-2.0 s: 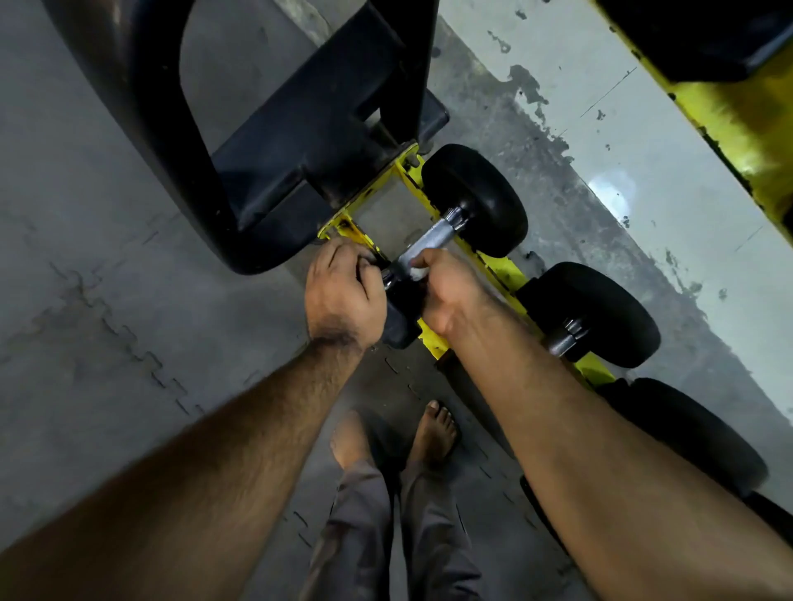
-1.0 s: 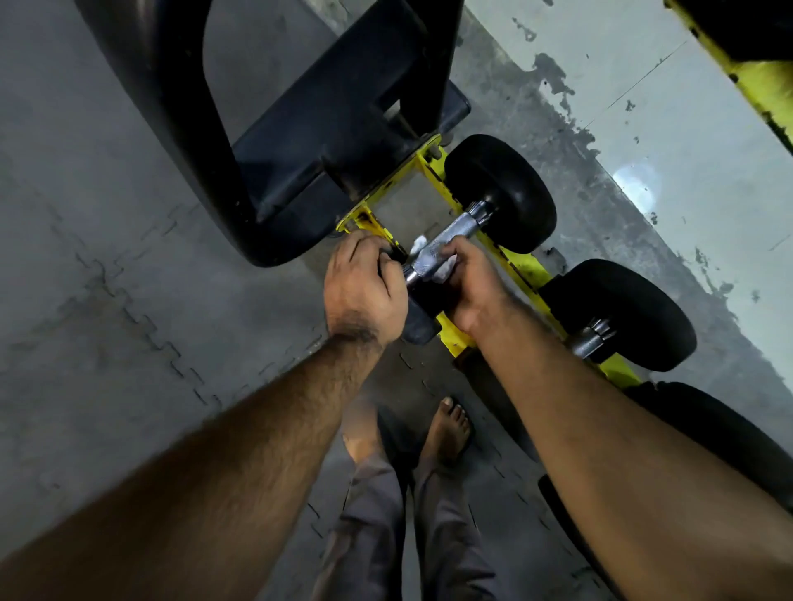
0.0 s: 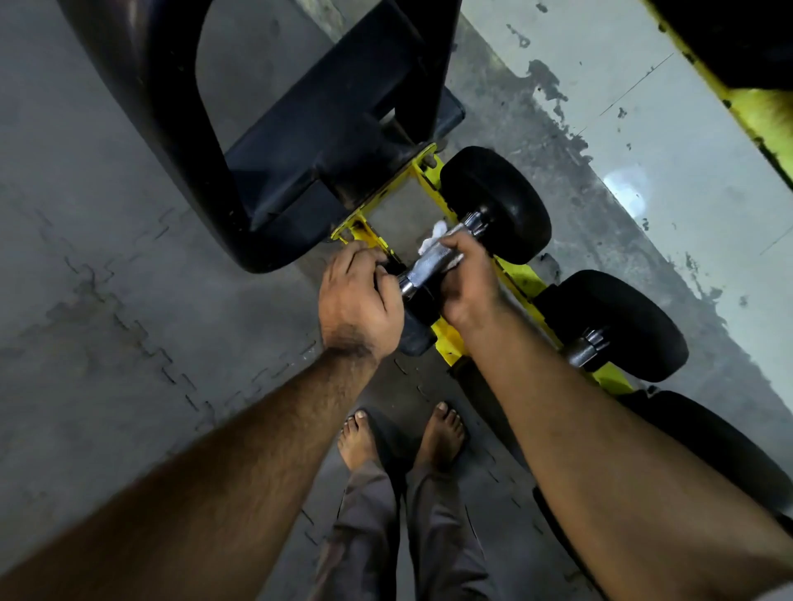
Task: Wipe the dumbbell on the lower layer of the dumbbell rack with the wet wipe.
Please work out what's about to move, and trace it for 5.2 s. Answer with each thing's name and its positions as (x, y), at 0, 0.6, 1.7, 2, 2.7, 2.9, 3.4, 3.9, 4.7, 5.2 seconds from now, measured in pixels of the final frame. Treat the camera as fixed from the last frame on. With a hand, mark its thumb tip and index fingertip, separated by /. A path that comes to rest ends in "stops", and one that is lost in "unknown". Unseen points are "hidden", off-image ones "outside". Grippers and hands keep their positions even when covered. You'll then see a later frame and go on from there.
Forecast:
white wet wipe: (439, 242) (428, 259) (440, 274) (443, 278) (532, 357) (540, 360) (534, 380) (531, 371) (584, 342) (586, 341)
left hand: (380, 268)/(383, 263) (378, 270)/(382, 264) (382, 271)/(384, 270) (390, 275)/(384, 265) (485, 398)/(479, 377) (504, 392)/(490, 373) (513, 392)/(486, 370) (514, 392)/(490, 370) (520, 396)/(495, 370) (531, 402)/(510, 375)
right hand: (440, 240)/(436, 239) (430, 257)/(420, 258) (412, 278)/(404, 287) (419, 292)/(415, 294) (543, 359)/(530, 350) (552, 363)/(531, 350) (557, 396)/(528, 374) (545, 422)/(522, 385) (568, 410)/(571, 347) (597, 406)/(588, 345)

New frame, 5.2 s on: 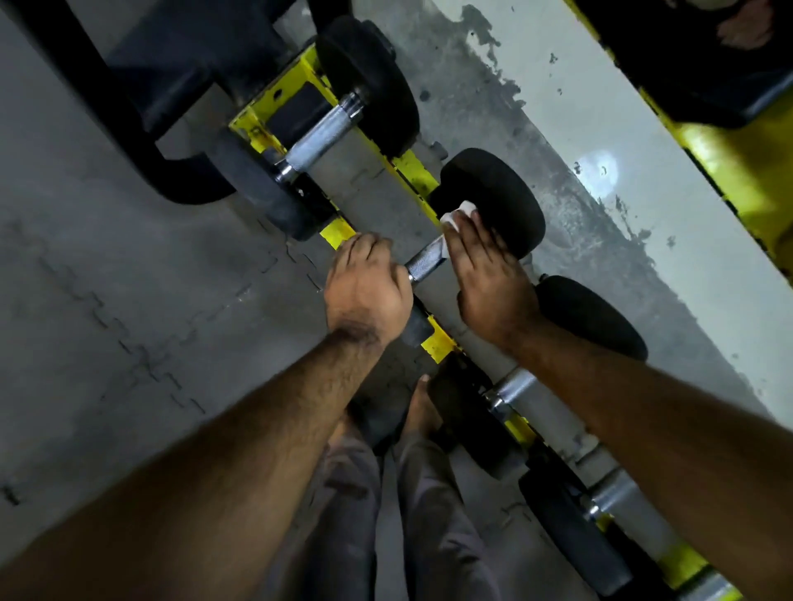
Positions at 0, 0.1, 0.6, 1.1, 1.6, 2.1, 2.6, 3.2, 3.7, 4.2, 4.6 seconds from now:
white wet wipe: (457, 217) (444, 230) (460, 220) (427, 253) (423, 255) (463, 224) (472, 260) (430, 260) (462, 246) (431, 270) (416, 260)
right hand: (471, 283)/(459, 221) (458, 300)/(440, 239) (470, 282)/(451, 229) (449, 292)/(426, 259) (447, 303)/(420, 262) (471, 277)/(461, 227) (471, 279)/(465, 249) (421, 251)/(425, 249) (455, 244)/(454, 237) (441, 261)/(424, 257) (415, 239)/(420, 245)

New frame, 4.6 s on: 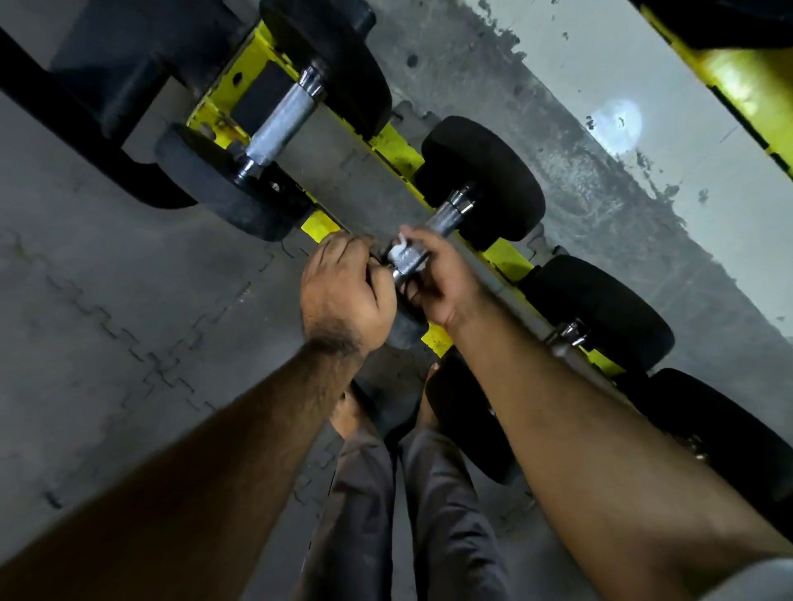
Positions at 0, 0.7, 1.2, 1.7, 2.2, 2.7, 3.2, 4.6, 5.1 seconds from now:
white wet wipe: (403, 253) (431, 218) (403, 248) (432, 266) (487, 337) (517, 362) (507, 373) (551, 340) (564, 332)
left hand: (373, 262)/(371, 250) (371, 265)/(370, 255) (372, 264)/(374, 256) (375, 271)/(368, 266) (426, 369)/(418, 332) (486, 399)/(462, 375) (477, 396)/(459, 375) (490, 400)/(470, 370) (483, 396)/(472, 371)
right hand: (399, 229)/(405, 235) (435, 201)/(437, 205) (404, 236)/(402, 234) (410, 279)/(411, 279) (501, 327)/(488, 319) (531, 363)/(516, 350) (540, 407)/(507, 373) (555, 399)/(539, 347) (578, 388)/(566, 342)

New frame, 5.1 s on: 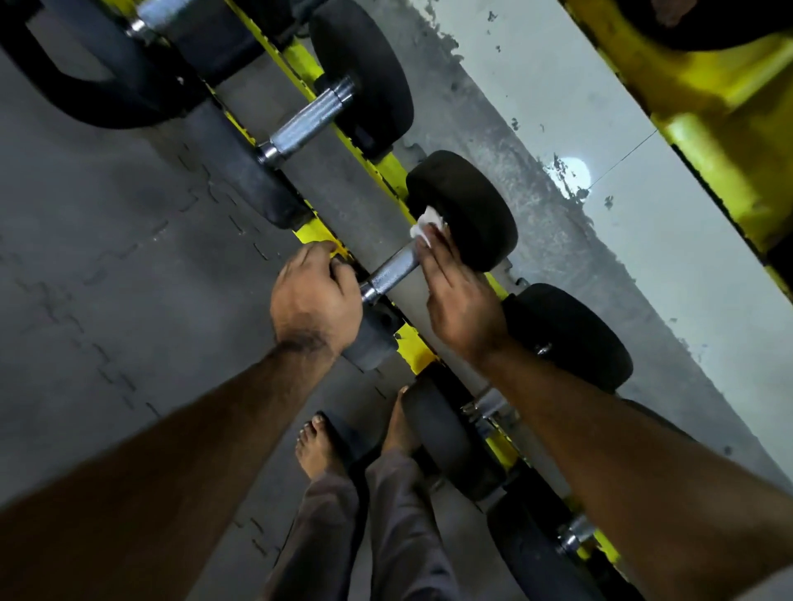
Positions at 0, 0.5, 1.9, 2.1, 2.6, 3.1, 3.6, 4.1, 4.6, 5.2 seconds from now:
white wet wipe: (428, 224) (375, 276) (397, 252) (426, 226) (416, 230) (441, 277) (426, 255) (398, 282) (392, 273) (378, 272)
left hand: (334, 262)/(335, 251) (335, 261)/(336, 250) (348, 256)/(347, 268) (347, 258)/(348, 268) (346, 260)/(348, 271) (348, 262)/(349, 274) (347, 262)/(347, 275) (345, 264)/(346, 275) (348, 262)/(335, 259) (348, 265)/(340, 264)
right hand: (441, 286)/(428, 234) (399, 323)/(370, 295) (410, 302)/(388, 265) (431, 294)/(417, 239) (429, 275)/(407, 236) (448, 287)/(437, 266) (425, 255)/(426, 233) (395, 289)/(396, 280) (401, 269)/(378, 264) (376, 259)/(377, 260)

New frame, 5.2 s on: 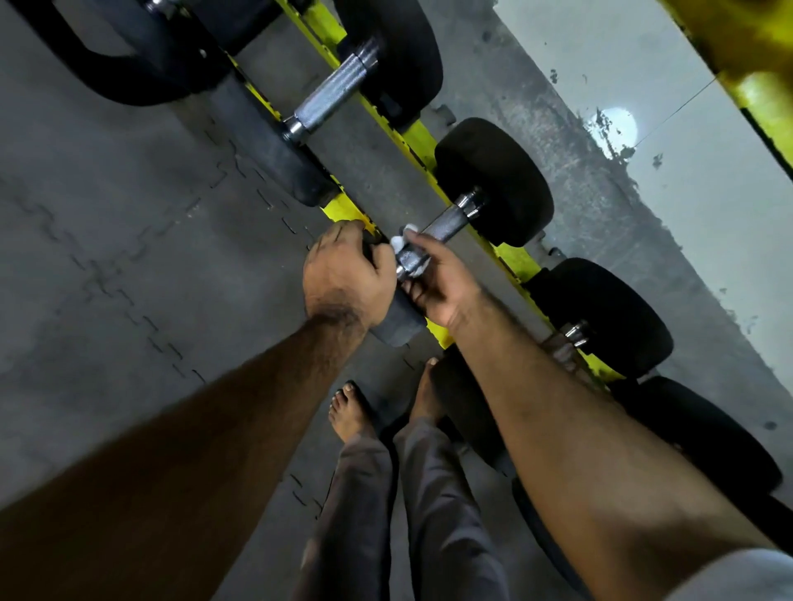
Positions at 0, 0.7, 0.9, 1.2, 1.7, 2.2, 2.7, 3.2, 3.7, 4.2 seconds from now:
white wet wipe: (406, 249) (433, 227) (444, 208) (439, 221) (446, 215) (416, 240) (430, 279) (485, 342) (552, 394) (520, 366)
left hand: (376, 243)/(368, 242) (377, 246)/(370, 243) (378, 247)/(376, 247) (376, 249)/(377, 246) (377, 250)/(379, 246) (377, 248)/(375, 244) (382, 270)/(376, 258) (433, 384)/(425, 350) (490, 434)/(474, 393) (484, 386)/(459, 363)
right hand: (404, 235)/(405, 236) (430, 218)/(432, 205) (440, 215)/(442, 194) (432, 224)/(429, 210) (446, 224)/(447, 218) (418, 242)/(404, 236) (422, 297)/(417, 276) (509, 350)/(499, 339) (552, 396)/(540, 386) (541, 395)/(514, 380)

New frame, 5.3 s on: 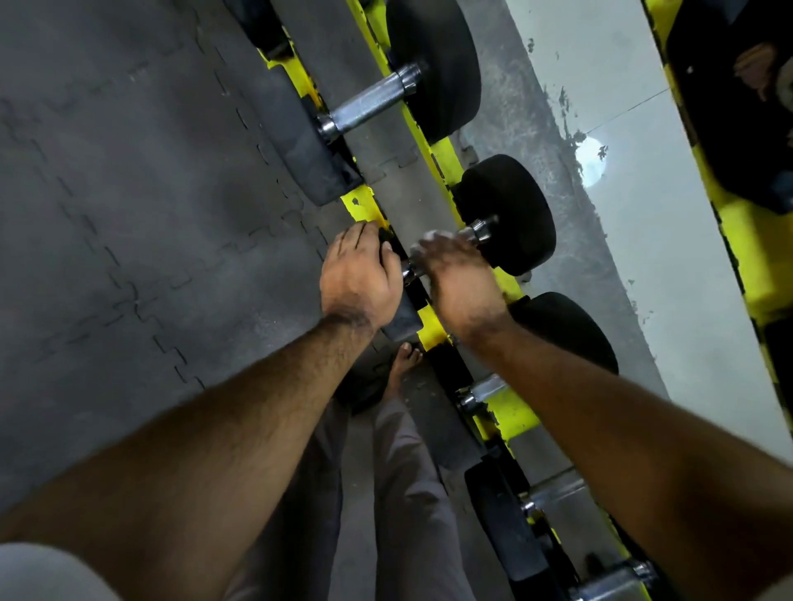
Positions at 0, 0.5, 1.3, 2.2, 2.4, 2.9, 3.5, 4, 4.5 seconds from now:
white wet wipe: (434, 238) (464, 222) (453, 229) (417, 252) (414, 258) (450, 235) (464, 228) (469, 225) (463, 280)
left hand: (383, 244)/(370, 228) (385, 244)/(375, 232) (387, 245)/(380, 233) (385, 245)/(381, 229) (385, 244)/(379, 229) (385, 245)/(380, 227) (386, 244)/(382, 228) stops
right hand: (436, 280)/(417, 256) (465, 276)/(454, 229) (453, 289)/(450, 238) (443, 296)/(419, 259) (434, 306)/(414, 265) (451, 298)/(446, 245) (445, 293)/(455, 237) (455, 277)/(460, 233) (470, 295)/(463, 270)

